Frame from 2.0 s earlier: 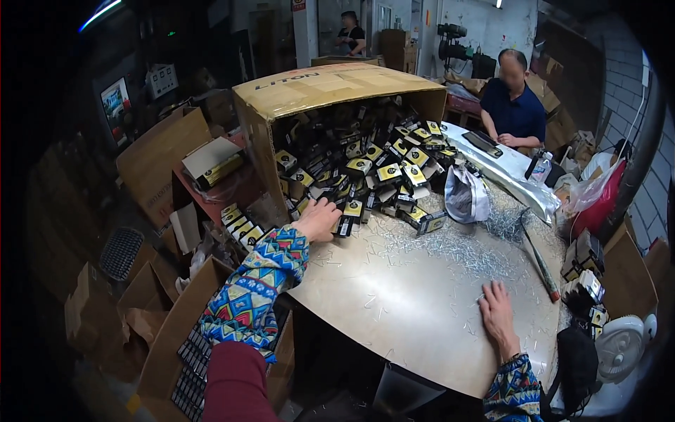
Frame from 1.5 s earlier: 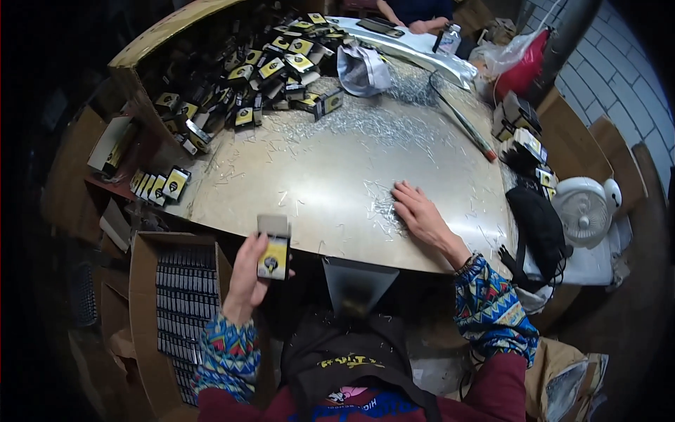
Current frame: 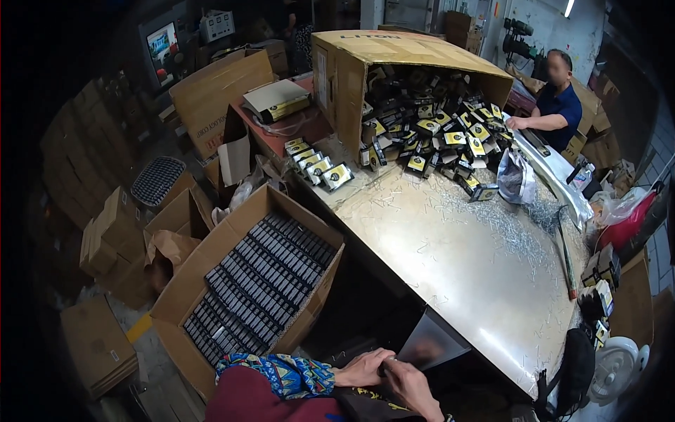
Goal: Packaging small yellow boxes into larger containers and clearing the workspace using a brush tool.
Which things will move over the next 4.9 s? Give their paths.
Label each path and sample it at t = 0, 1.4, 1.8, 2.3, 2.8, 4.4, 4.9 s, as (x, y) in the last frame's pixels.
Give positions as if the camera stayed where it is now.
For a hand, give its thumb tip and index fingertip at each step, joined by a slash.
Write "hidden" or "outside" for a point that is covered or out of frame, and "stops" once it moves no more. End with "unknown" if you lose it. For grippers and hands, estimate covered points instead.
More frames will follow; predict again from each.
small yellow and black box: hidden (436, 332) (439, 329) (435, 333) (433, 329) (339, 184) (339, 184)
small yellow and black box: hidden hidden hidden hidden hidden (466, 169) (453, 243)
left hand: (384, 376)/(393, 353) (420, 353)/(432, 314) (426, 344)/(432, 312) (428, 346)/(433, 314) (426, 344)/(429, 314) (483, 199)/(483, 189) (448, 246)/(454, 233)
right hand: (390, 373)/(389, 363) (449, 335)/(450, 329) (441, 332)/(442, 326) (431, 342)/(437, 327) (435, 334)/(439, 323) (498, 253)/(501, 244) (495, 298)/(499, 285)

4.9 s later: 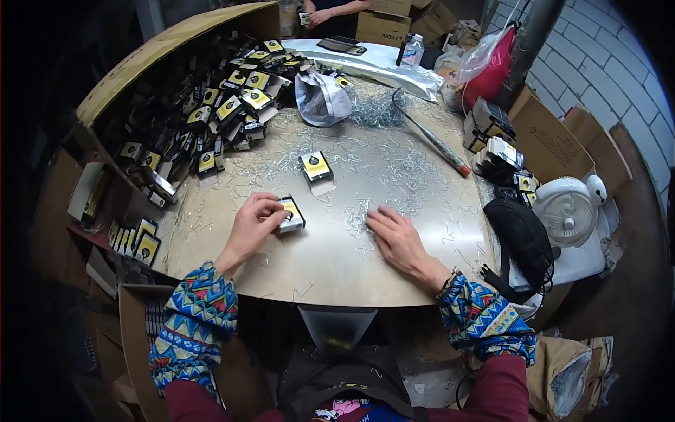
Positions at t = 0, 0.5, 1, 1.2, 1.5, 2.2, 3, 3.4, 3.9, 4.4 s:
small yellow and black box: (288, 214) (257, 277) (335, 367) (335, 371) (336, 366) (321, 357) (307, 332) (328, 341) (322, 339) (319, 333)
left hand: (283, 222)/(283, 203) (239, 267)/(252, 263) (331, 358)/(332, 349) (330, 358)/(331, 350) (350, 374)/(330, 351) (336, 363)/(308, 332) (329, 342)/(295, 314) (348, 354)/(317, 315) (336, 342)/(312, 316) (330, 341)/(307, 317)
right hand: (373, 235)/(367, 220) (359, 244)/(356, 225) (326, 283)/(332, 257) (329, 318)/(334, 290) (357, 339)/(339, 332) (335, 356)/(330, 344) (336, 340)/(332, 327) (338, 334)/(342, 309) (329, 340)/(325, 330) (326, 331)/(324, 320)

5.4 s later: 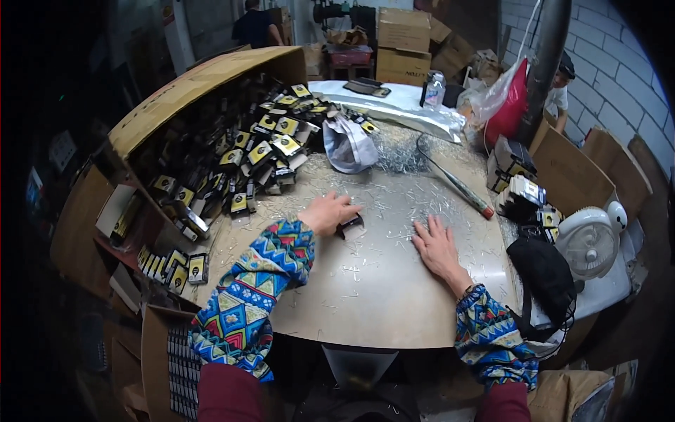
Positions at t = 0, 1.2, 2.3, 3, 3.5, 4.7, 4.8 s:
small yellow and black box: (348, 222) (354, 401) (332, 389) (329, 382) (328, 371) (190, 274) (190, 274)
left hand: (333, 223)/(357, 205) (355, 390)/(356, 382) (350, 397)/(323, 369) (344, 384)/(324, 366) (340, 372)/(321, 354) (234, 235)/(231, 212) (238, 223)/(239, 201)
right hand: (416, 238)/(420, 221) (338, 323)/(337, 302) (340, 383)/(342, 377) (338, 383)/(334, 369) (338, 364)/(335, 355) (343, 278)/(335, 265) (334, 266)/(327, 251)

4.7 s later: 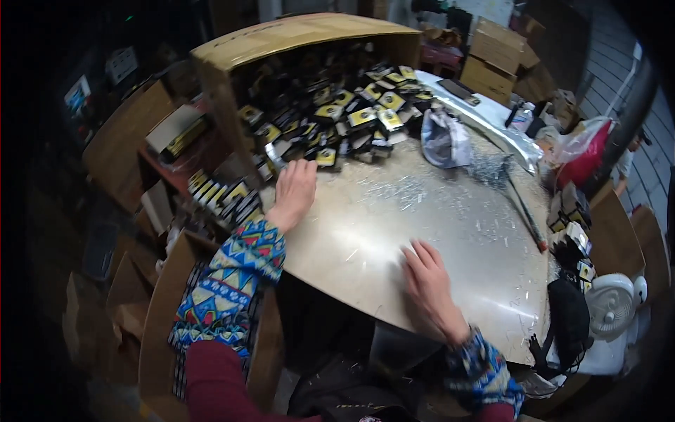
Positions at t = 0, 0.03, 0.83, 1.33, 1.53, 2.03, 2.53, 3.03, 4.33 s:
small yellow and black box: (326, 158) (326, 158) (391, 226) (357, 304) (341, 341) (369, 381) (367, 387) (362, 382) (375, 360)
left hand: (305, 190)/(310, 167) (312, 180)/(322, 159) (390, 233)/(384, 203) (350, 285)/(359, 280) (331, 323)/(340, 319) (366, 373)/(369, 366) (370, 380)/(369, 369) (365, 388)/(360, 363) (382, 368)/(373, 344)
right hand: (408, 265)/(406, 250) (402, 251)/(401, 235) (458, 256)/(460, 242) (471, 260)/(478, 245) (436, 253)/(441, 232) (396, 273)/(399, 254) (409, 356)/(398, 344) (371, 391)/(365, 373) (384, 364)/(385, 348)

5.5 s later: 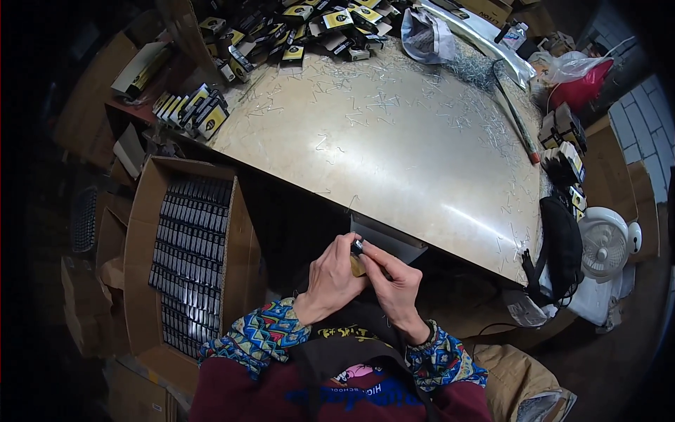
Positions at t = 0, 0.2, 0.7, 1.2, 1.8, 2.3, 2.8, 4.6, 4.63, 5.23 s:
small yellow and black box: (358, 258) (361, 256) (352, 254) (407, 213) hidden hidden (226, 119) stops
small yellow and black box: (293, 55) (293, 55) (293, 55) (293, 55) (293, 55) (330, 79) (304, 205) (333, 287) (336, 280) (360, 249)
left hand: (367, 266)/(353, 233) (368, 269)/(355, 231) (362, 263)/(350, 237) (375, 251)/(355, 207) (262, 96)/(269, 73) (312, 86)/(329, 65) (302, 183)/(309, 179) (350, 296)/(336, 263) (353, 293)/(337, 258) (367, 270)/(354, 217)
right hand: (365, 259)/(366, 244) (371, 250)/(371, 238) (360, 257)/(360, 243) (428, 224)/(433, 207) (352, 108)/(353, 90) (445, 143)/(456, 128) (444, 155)/(449, 138) (372, 278)/(366, 261) (375, 275)/(370, 257) (379, 250)/(376, 234)

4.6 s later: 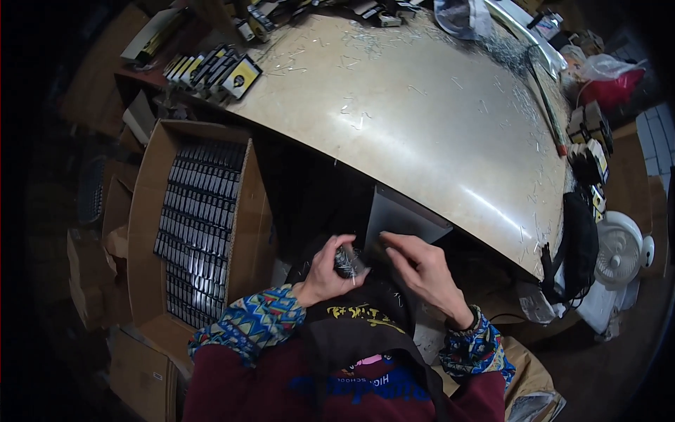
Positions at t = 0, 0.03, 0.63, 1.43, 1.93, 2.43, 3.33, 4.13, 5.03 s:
small yellow and black box: (347, 262) (350, 254) (381, 223) (397, 207) (399, 214) (388, 208) (395, 218) (395, 221) (395, 229)
left hand: (363, 272)/(351, 236) (367, 269)/(353, 231) (384, 246)/(376, 188) (395, 229)/(371, 162) (391, 239)/(370, 168) (397, 233)/(375, 173) (397, 236)/(388, 196) (388, 242)/(387, 194) (385, 248)/(405, 190)
right hand: (389, 255)/(384, 236) (393, 252)/(389, 233) (401, 226)/(399, 208) (411, 207)/(414, 189) (424, 181)/(415, 163) (414, 218)/(422, 177) (403, 228)/(404, 212) (406, 218)/(406, 201) (412, 209)/(407, 195)

